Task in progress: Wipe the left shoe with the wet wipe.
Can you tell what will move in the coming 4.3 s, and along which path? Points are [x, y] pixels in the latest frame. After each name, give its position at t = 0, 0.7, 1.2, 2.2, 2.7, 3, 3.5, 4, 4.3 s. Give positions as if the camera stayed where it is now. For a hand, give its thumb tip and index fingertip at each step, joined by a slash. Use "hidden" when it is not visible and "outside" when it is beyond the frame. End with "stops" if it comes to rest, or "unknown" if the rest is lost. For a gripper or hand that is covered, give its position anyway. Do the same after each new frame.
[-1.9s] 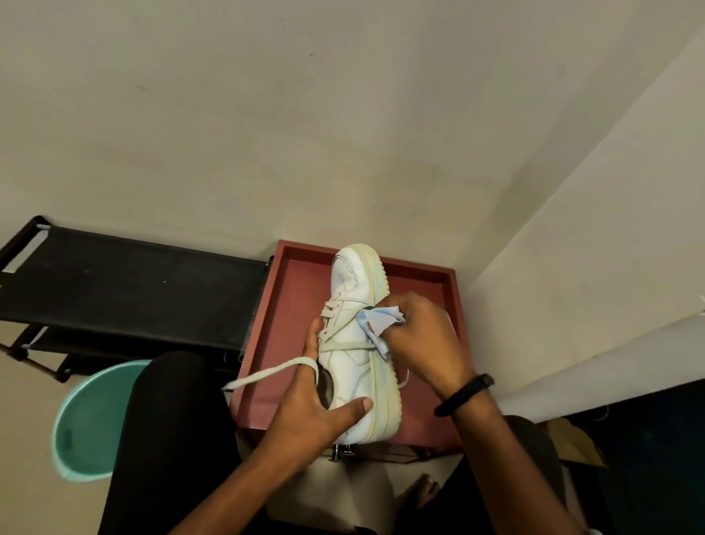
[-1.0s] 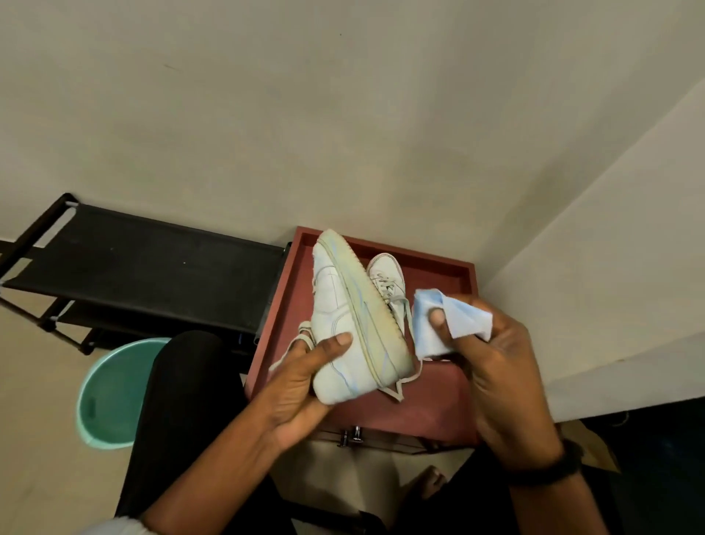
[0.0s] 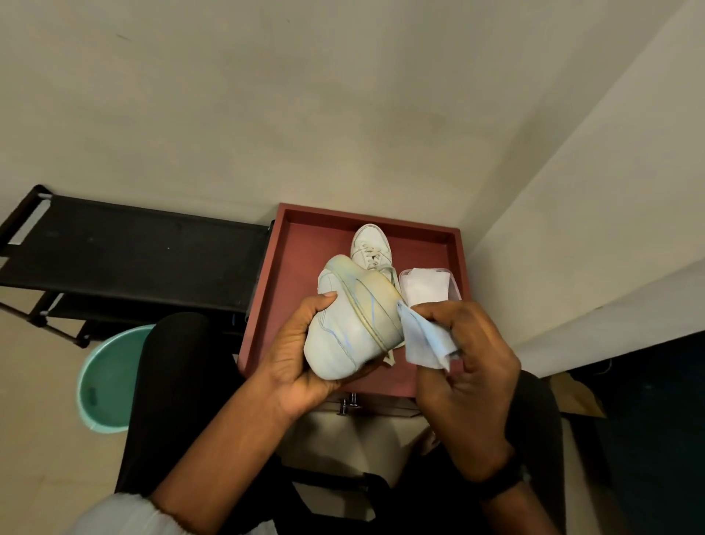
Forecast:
white sneaker with yellowish sole: [352, 318] [344, 309] [344, 302] [335, 303] [334, 297] [331, 293] [335, 290] [346, 290] [347, 293]
blue-stained white wet wipe: [426, 338] [380, 361] [329, 396] [417, 334] [398, 347] [374, 370] [383, 362] [398, 339] [398, 358]
left hand: [342, 297]/[366, 295] [340, 296]/[353, 294] [343, 296]/[350, 295] [340, 302]/[329, 287] [341, 308]/[324, 280] [342, 311]/[322, 275] [343, 316]/[320, 273] [344, 305]/[334, 267] [344, 309]/[334, 266]
right hand: [416, 332]/[419, 310] [379, 365]/[377, 334] [338, 390]/[326, 365] [423, 335]/[413, 303] [400, 344]/[388, 322] [381, 370]/[373, 343] [385, 360]/[372, 338] [412, 331]/[383, 317] [390, 355]/[377, 339]

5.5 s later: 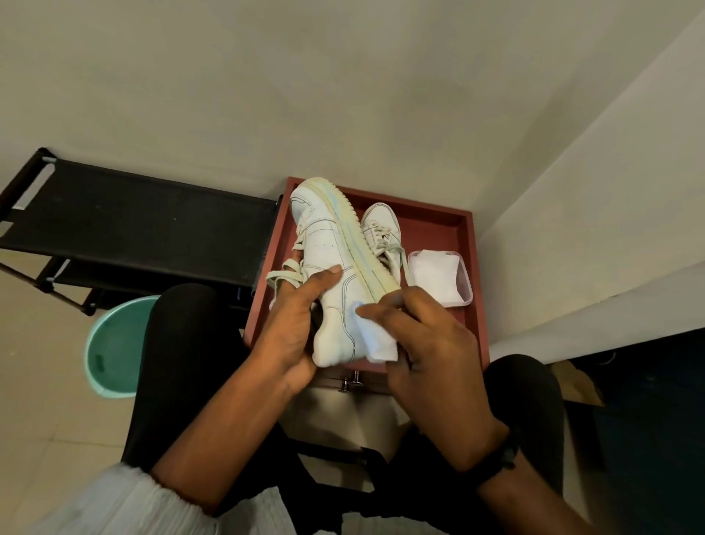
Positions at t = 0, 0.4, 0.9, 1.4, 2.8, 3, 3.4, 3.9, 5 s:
white sneaker with yellowish sole: [340, 269] [334, 264] [336, 266] [332, 268] [336, 265] [351, 257] [366, 280] [374, 298] [376, 305]
blue-stained white wet wipe: [376, 334] [376, 346] [350, 387] [342, 361] [374, 368] [434, 317] [461, 344] [436, 377] [431, 344]
left hand: [342, 272]/[344, 256] [338, 266]/[321, 239] [324, 256]/[335, 248] [306, 255]/[337, 253] [348, 277]/[321, 246] [357, 285]/[341, 248] [343, 256]/[387, 261] [356, 268]/[390, 269] [351, 273]/[382, 277]
right hand: [379, 335]/[366, 307] [378, 347]/[365, 317] [357, 380]/[341, 353] [351, 349]/[339, 318] [369, 357]/[358, 331] [411, 319]/[413, 284] [446, 342]/[418, 320] [416, 357]/[406, 337] [422, 334]/[414, 311]

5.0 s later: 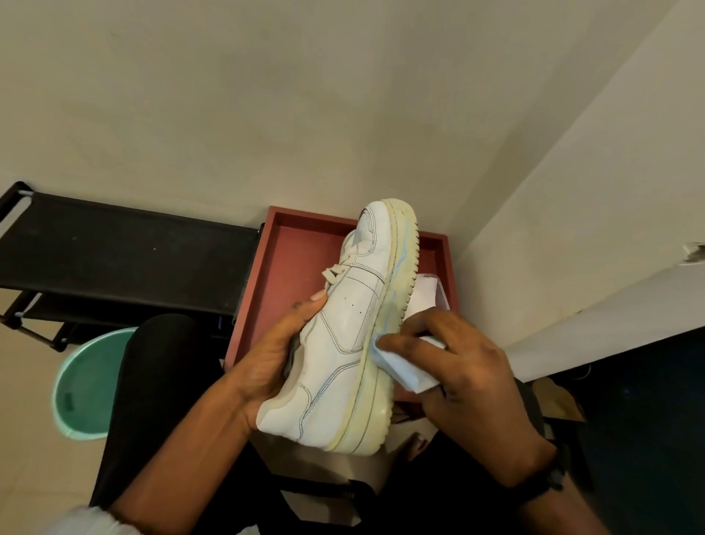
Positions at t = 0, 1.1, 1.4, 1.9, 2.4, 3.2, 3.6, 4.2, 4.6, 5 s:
white sneaker with yellowish sole: [352, 329] [356, 344] [351, 337] [352, 334] [354, 329] [359, 315] [361, 310] [364, 302] [349, 295] [338, 290]
blue-stained white wet wipe: [405, 364] [433, 323] [402, 365] [399, 371] [378, 376] [384, 331] [387, 305] [393, 328] [354, 398] [350, 409]
left hand: [327, 298]/[358, 301] [341, 305]/[361, 308] [335, 300]/[360, 302] [337, 303]/[368, 310] [337, 301]/[368, 309] [350, 316]/[348, 279] [357, 319]/[341, 269] [354, 323]/[337, 266] [334, 307]/[324, 268] [318, 289]/[329, 280]
right hand: [396, 355]/[388, 332] [447, 313]/[424, 287] [396, 358]/[389, 325] [390, 356]/[384, 329] [377, 366]/[361, 337] [386, 326]/[375, 297] [398, 299]/[383, 272] [386, 321]/[372, 298] [336, 393]/[325, 367] [330, 404]/[321, 372]

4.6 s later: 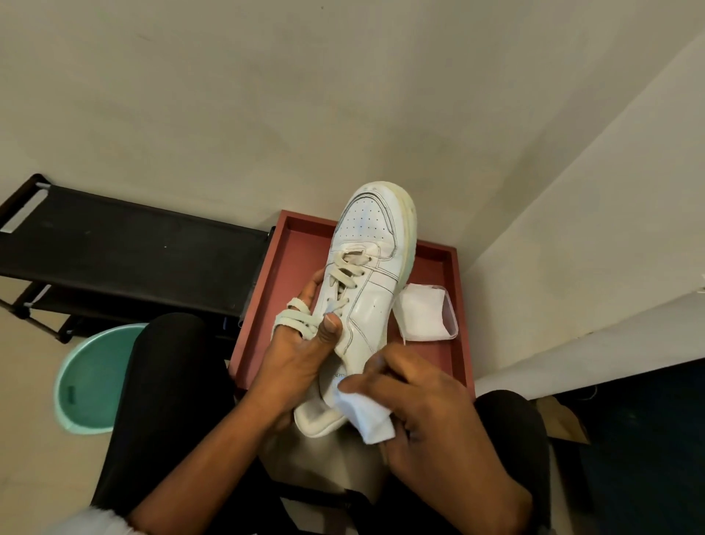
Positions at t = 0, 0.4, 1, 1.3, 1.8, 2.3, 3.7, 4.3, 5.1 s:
white sneaker with yellowish sole: [361, 304] [350, 299] [356, 331] [362, 340] [364, 352] [360, 355] [363, 359] [358, 359] [363, 346]
blue-stained white wet wipe: [365, 410] [360, 421] [391, 362] [461, 297] [431, 335] [438, 329] [463, 295] [438, 313] [425, 341]
left hand: [348, 317]/[336, 276] [333, 298]/[341, 288] [348, 316]/[368, 315] [360, 335]/[374, 328] [362, 340]/[375, 342] [359, 344]/[369, 347] [364, 361]/[372, 343] [367, 361]/[366, 341] [365, 357]/[362, 325]
right hand: [346, 404]/[336, 377] [339, 415]/[332, 382] [384, 353]/[377, 324] [468, 291]/[448, 258] [416, 331]/[423, 301] [428, 324]/[431, 296] [462, 286]/[456, 267] [441, 306]/[429, 286] [410, 345]/[416, 308]

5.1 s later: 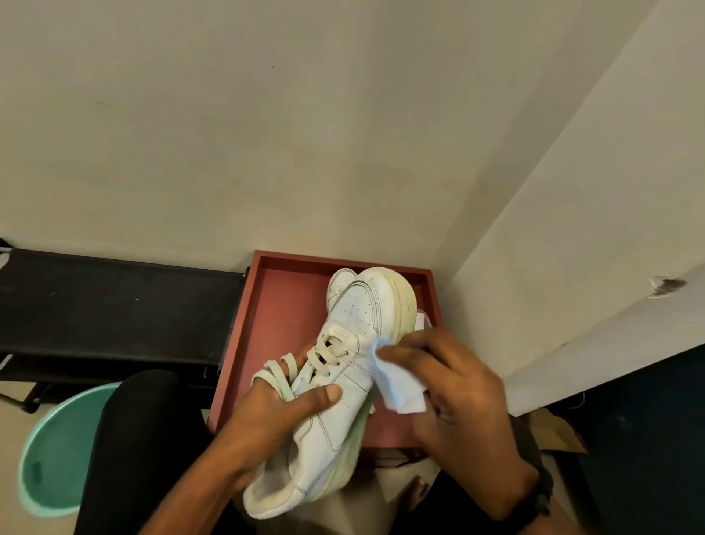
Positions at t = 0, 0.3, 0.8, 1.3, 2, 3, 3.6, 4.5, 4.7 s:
white sneaker with yellowish sole: [339, 388] [339, 381] [345, 379] [344, 376] [347, 377] [341, 376] [346, 383] [336, 376] [333, 373]
blue-stained white wet wipe: [397, 378] [439, 317] [467, 320] [461, 327] [448, 313] [421, 333] [432, 349] [394, 360] [388, 382]
left hand: [341, 400]/[337, 366] [340, 410]/[332, 347] [344, 412]/[326, 335] [342, 409]/[322, 330] [344, 413]/[324, 329] [344, 402]/[326, 327] [345, 409]/[330, 339] [337, 391]/[318, 336] [337, 386]/[308, 328]
right hand: [383, 383]/[385, 346] [446, 315]/[429, 287] [478, 306]/[442, 287] [466, 315]/[430, 301] [457, 307]/[424, 290] [408, 318]/[403, 314] [455, 353]/[426, 315] [396, 359]/[387, 330] [386, 383]/[377, 351]

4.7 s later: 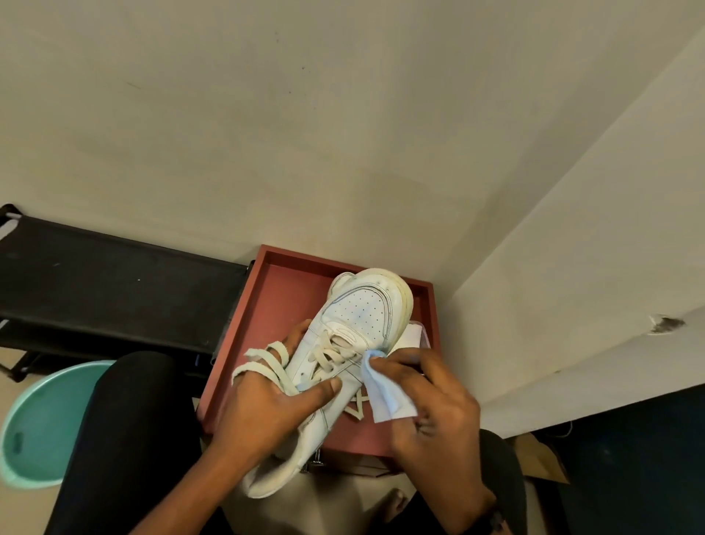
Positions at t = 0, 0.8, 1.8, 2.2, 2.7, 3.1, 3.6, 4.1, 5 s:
white sneaker with yellowish sole: [331, 373] [323, 369] [321, 366] [323, 362] [319, 361] [320, 357] stops
blue-stained white wet wipe: [384, 387] [384, 356] [368, 347] [384, 339] [355, 363] [352, 358] [445, 319] [389, 343] [344, 370]
left hand: [333, 387]/[311, 325] [332, 384]/[298, 337] [342, 387]/[304, 339] [335, 385]/[296, 344] [329, 384]/[296, 334] [337, 384]/[300, 328] [326, 382]/[275, 315] [319, 383]/[280, 323] [319, 386]/[280, 332]
right hand: [382, 389]/[377, 355] [387, 358]/[378, 330] [366, 366]/[364, 328] [388, 347]/[380, 315] [357, 365]/[348, 339] [365, 359]/[350, 330] [437, 318]/[434, 293] [398, 352]/[383, 316] [363, 376]/[337, 341]

